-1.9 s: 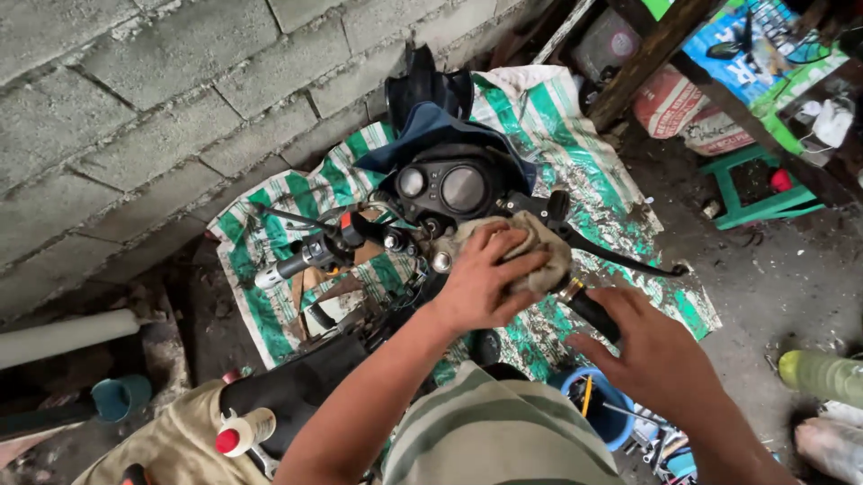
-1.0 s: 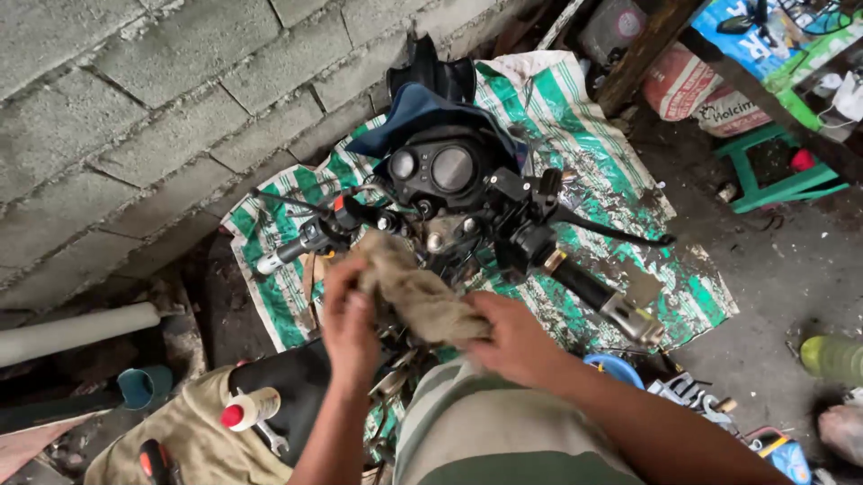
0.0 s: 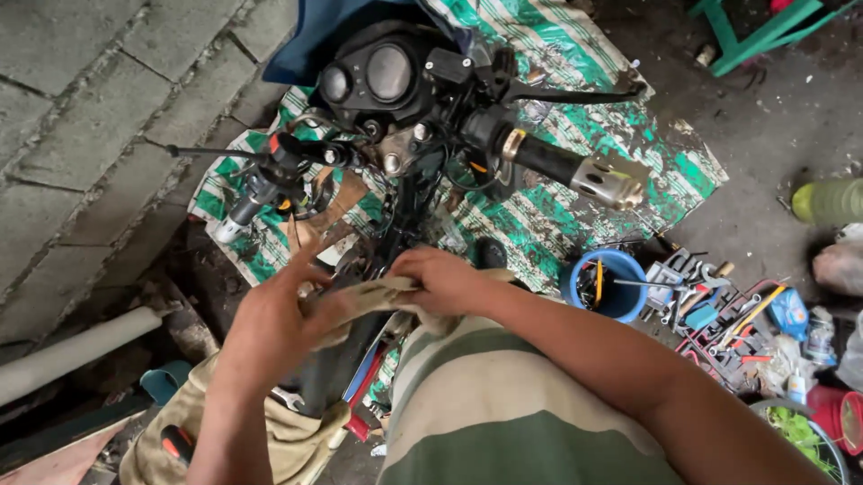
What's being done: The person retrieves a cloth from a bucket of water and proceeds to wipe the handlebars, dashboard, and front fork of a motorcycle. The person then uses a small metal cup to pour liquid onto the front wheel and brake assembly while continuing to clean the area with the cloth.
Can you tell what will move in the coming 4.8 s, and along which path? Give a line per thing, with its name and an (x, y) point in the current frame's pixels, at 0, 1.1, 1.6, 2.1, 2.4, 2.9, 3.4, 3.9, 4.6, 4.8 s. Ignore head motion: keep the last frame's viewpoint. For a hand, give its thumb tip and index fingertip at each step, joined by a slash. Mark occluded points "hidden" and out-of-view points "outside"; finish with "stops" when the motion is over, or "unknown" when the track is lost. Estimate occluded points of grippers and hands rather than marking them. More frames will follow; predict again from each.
beige cloth: (391, 296) (408, 264) (346, 211) (431, 129) (436, 132) (439, 135) (432, 126) (422, 121) (439, 143) (440, 138)
left hand: (345, 311)/(327, 254) (406, 266)/(398, 251) (176, 152)/(195, 158) (338, 53)/(329, 49) (412, 99)/(409, 85) (432, 81)/(413, 82) (431, 108)/(449, 62) (348, 90)/(325, 70) (352, 184)/(325, 193) (346, 181)/(332, 186)
right hand: (399, 299)/(389, 280) (418, 278)/(406, 229) (518, 282)/(512, 249) (555, 143)/(523, 132) (566, 151)/(548, 125) (551, 134)/(518, 131) (502, 198)/(494, 119) (513, 196)/(501, 118) (570, 322)/(563, 284) (573, 343)/(566, 306)

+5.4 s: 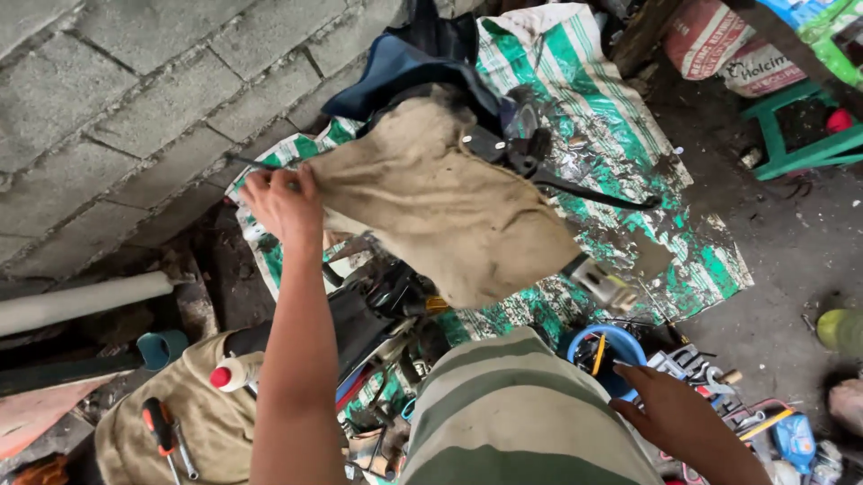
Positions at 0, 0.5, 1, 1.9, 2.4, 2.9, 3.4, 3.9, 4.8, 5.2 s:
beige cloth: (438, 202) (427, 188) (417, 199) stops
motorcycle handlebar assembly: (425, 182) (425, 182) (425, 182) (425, 182) (421, 183) (410, 182) (417, 182) (425, 181) (447, 182) (431, 194)
black brake lever: (597, 197) (597, 197) (597, 197) (597, 197) (597, 197) (566, 199) (568, 214) (581, 194) (628, 201) (584, 244)
left hand: (301, 162)/(295, 178) (310, 159)/(316, 154) (391, 245)/(379, 237) (514, 305)/(596, 255) (530, 232)/(584, 192) (524, 262)/(573, 210) (533, 262)/(571, 227) (532, 267)/(580, 201) (569, 274)/(601, 199) (535, 331)/(575, 258)
right hand: (611, 403)/(611, 366) (612, 411)/(613, 378) (625, 410)/(629, 379) (657, 370)/(655, 355) (637, 404)/(642, 402) (679, 407)/(666, 388) (665, 379)/(663, 382) (666, 386)/(666, 387) (659, 397)/(656, 400) (660, 410)/(658, 412)

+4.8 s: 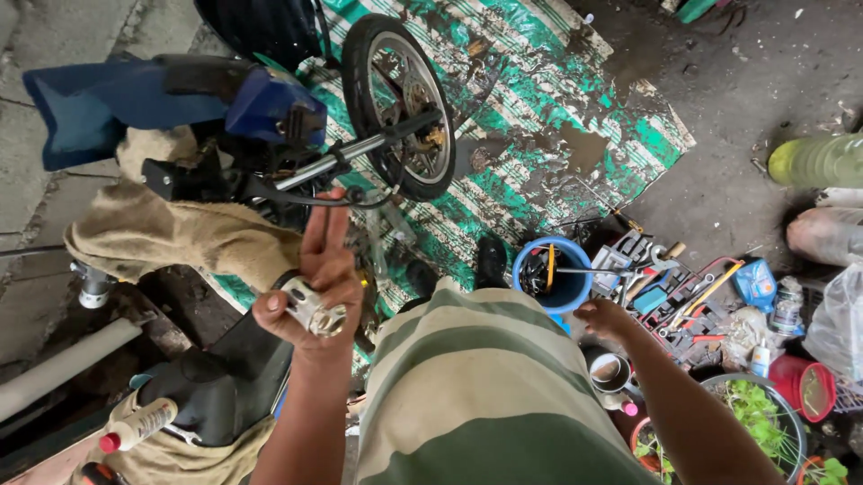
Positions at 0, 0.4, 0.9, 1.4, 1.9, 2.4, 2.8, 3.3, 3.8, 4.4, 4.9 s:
motorcycle handlebar assembly: (169, 222) (174, 234) (195, 222) (182, 237) (196, 219) (201, 217) (198, 223) (194, 230) (205, 214) (197, 224) (194, 228)
black brake lever: (317, 201) (312, 251) (323, 343) (305, 365) (319, 350) (312, 352) (314, 354) (316, 360) (311, 348) (313, 352) (316, 355)
left hand: (277, 303)/(325, 191) (291, 357)/(344, 253) (276, 417)/(348, 338) (271, 422)/(329, 369) (282, 400)/(346, 342) (293, 396)/(335, 352) (289, 405)/(338, 353) (281, 416)/(340, 353) (299, 389)/(333, 349) (290, 406)/(338, 346) (276, 419)/(341, 348)
right hand: (573, 310)/(577, 311) (577, 321)/(581, 321) (535, 370)/(538, 370) (536, 384)/(542, 381) (525, 383)/(531, 379) (523, 397)/(528, 396) (518, 394)/(523, 390) (520, 385)/(525, 381) stops

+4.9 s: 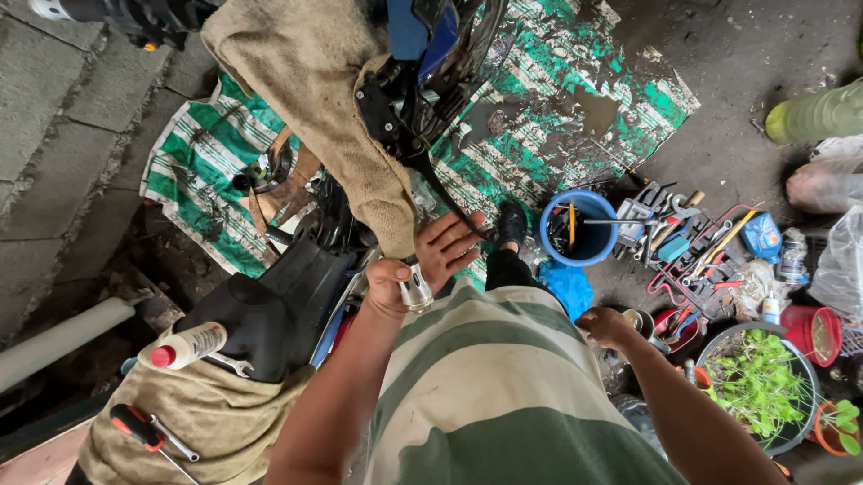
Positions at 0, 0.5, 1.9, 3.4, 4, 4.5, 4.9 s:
black brake lever: (449, 202) (426, 212) (431, 207) (435, 197) (445, 194) (453, 191) (434, 198)
left hand: (400, 281)/(460, 210) (414, 267)/(442, 221) (412, 267)/(447, 210) (418, 265)/(450, 203) (417, 268)/(455, 199) (416, 268)/(460, 194) (421, 261)/(448, 198)

